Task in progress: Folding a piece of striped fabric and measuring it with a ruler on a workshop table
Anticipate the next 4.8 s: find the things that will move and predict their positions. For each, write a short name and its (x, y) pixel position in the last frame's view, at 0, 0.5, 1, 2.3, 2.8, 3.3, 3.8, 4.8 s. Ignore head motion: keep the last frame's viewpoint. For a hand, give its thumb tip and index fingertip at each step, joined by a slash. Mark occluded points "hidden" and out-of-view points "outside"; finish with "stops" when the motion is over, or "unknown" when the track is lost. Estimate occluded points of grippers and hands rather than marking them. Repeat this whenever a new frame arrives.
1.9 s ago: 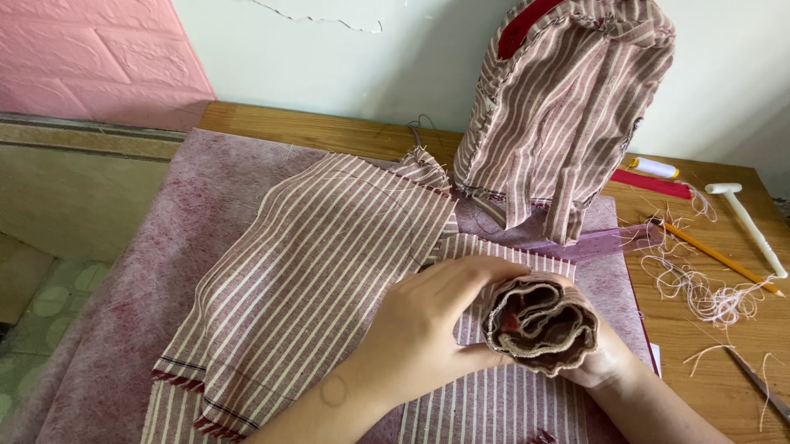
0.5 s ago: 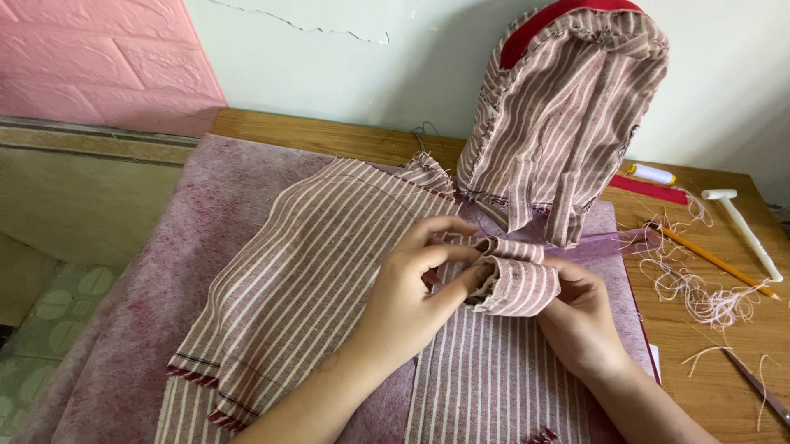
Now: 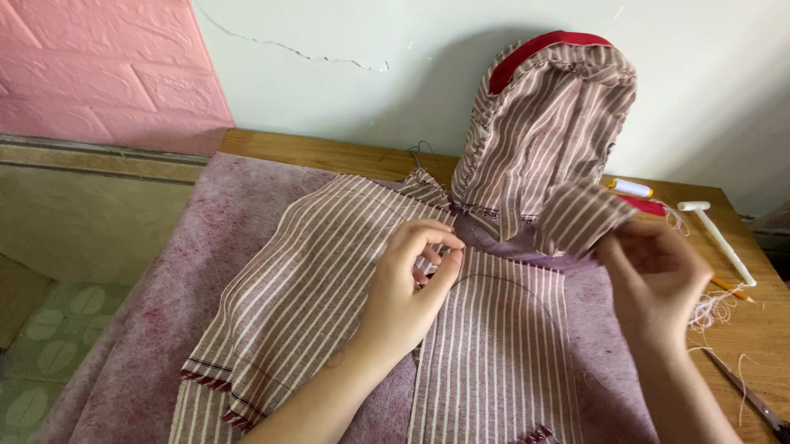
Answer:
rolled striped fabric strip: (583, 218) (631, 225) (636, 225) (603, 175) (624, 175) stops
left hand: (457, 258)/(459, 249) (459, 260)/(460, 251) (462, 261)/(462, 254) (462, 266)/(467, 258) (465, 267)/(468, 259) (478, 272)/(478, 264) (479, 277)/(480, 271) (483, 293)/(484, 283)
right hand: (602, 239)/(612, 230) (643, 238)/(647, 235) (653, 237)/(660, 222) (602, 161)/(613, 175) (609, 255)/(600, 252) outside/(504, 432) outside/(518, 437) (581, 278)/(564, 259)

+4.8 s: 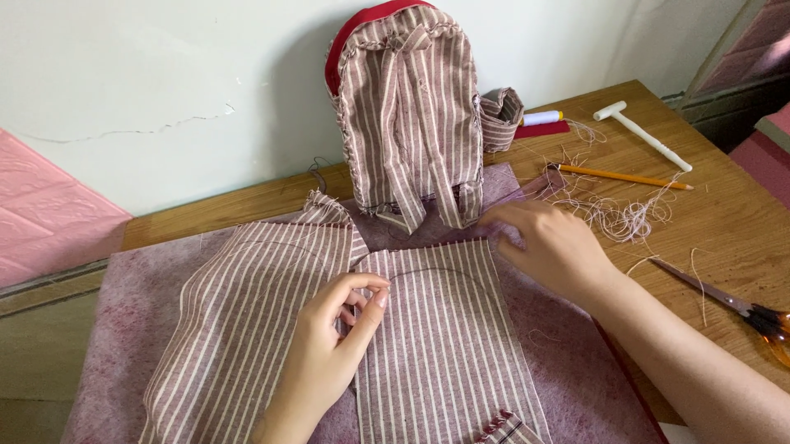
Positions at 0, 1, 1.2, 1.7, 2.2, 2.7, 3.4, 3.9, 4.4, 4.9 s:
translucent pink ruler: (494, 212) (496, 220) (493, 217) (492, 212) (458, 203) (443, 279) (431, 285) (430, 288) (431, 280) (429, 281)
left hand: (384, 302)/(389, 288) (383, 303)/(390, 289) (385, 306)/(391, 291) (387, 308)/(395, 293) (385, 304)/(393, 292) (398, 330)/(399, 283) (382, 303)/(388, 287) (380, 305)/(388, 290) (362, 291)/(380, 291) (348, 284)/(375, 280)
right hand: (501, 236)/(481, 222) (507, 224)/(492, 218) (510, 217)/(496, 207) (499, 220)/(501, 204) (496, 215)/(502, 194) (467, 268)/(471, 259) (461, 278)/(461, 265) (461, 278)/(458, 270) (463, 273)/(459, 260) (462, 273)/(457, 261)

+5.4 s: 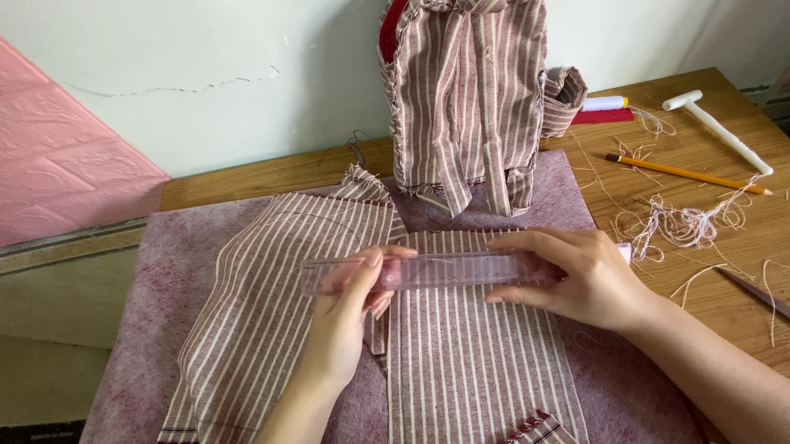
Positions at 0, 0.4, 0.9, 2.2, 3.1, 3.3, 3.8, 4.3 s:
translucent pink ruler: (467, 268) (463, 270) (466, 258) (471, 256) (476, 248) (477, 245) (475, 239) (476, 247)
left hand: (375, 262)/(406, 272) (372, 260)/(408, 267) (425, 289)/(414, 252) (395, 268)/(410, 262) (379, 260)/(378, 244) (346, 262)/(369, 253) (379, 261)/(338, 223) (395, 268)/(403, 252)
right hand: (498, 306)/(495, 246) (497, 295)/(492, 243) (503, 284)/(494, 237) (502, 276)/(498, 236) (507, 270)/(504, 231) (508, 267)/(505, 227) (512, 266)/(508, 223) (508, 270)/(506, 231)

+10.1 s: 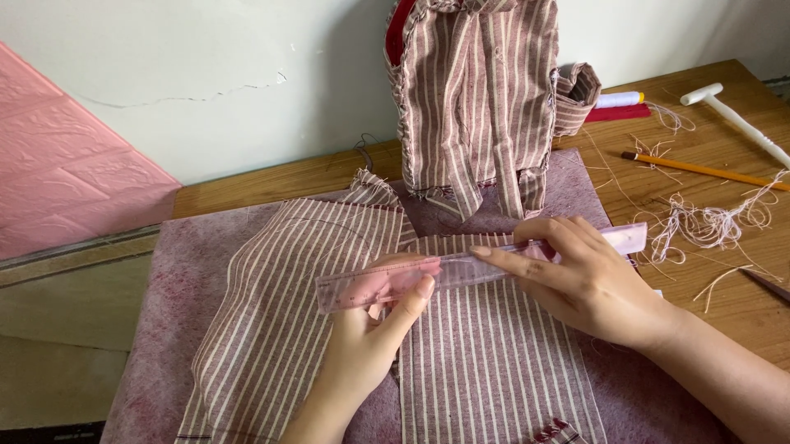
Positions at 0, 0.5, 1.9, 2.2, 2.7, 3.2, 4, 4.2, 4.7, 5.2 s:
translucent pink ruler: (484, 265) (483, 269) (500, 250) (499, 252) (499, 253) (501, 252) (502, 250) (505, 260) (499, 272) (498, 270)
left hand: (430, 286)/(439, 266) (428, 288)/(440, 269) (292, 273)/(359, 243) (333, 254)/(343, 245) (337, 257)/(345, 246) (335, 257)/(343, 245) (325, 258)/(349, 257) (286, 258)/(334, 280) (323, 244)/(341, 301) (334, 245)/(346, 304)
right hand: (516, 277)/(485, 249) (509, 283)/(481, 250) (520, 277)/(510, 233) (525, 277)/(511, 236) (525, 277)/(510, 236) (524, 277)/(510, 236) (527, 277)/(518, 231) (515, 289)/(508, 240) (517, 299)/(506, 246) (514, 298)/(502, 245)

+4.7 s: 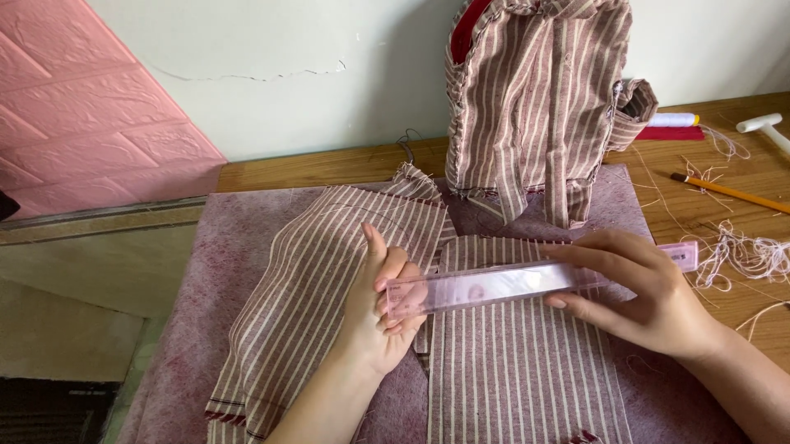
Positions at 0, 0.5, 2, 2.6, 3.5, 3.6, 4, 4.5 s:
translucent pink ruler: (543, 277) (542, 275) (547, 307) stops
left hand: (368, 231)/(382, 288) (379, 233)/(387, 291) (365, 235)/(391, 291) (394, 240)/(419, 292) (392, 238)/(418, 289) (394, 236)/(420, 288) (405, 239)/(430, 291) (395, 239)/(425, 276)
right hand: (556, 307)/(551, 252) (552, 305)/(547, 251) (561, 335)/(550, 283) (582, 319)/(573, 277) (580, 318)/(569, 272) (576, 323)/(566, 280) (580, 315)/(569, 272) (587, 308)/(564, 260)

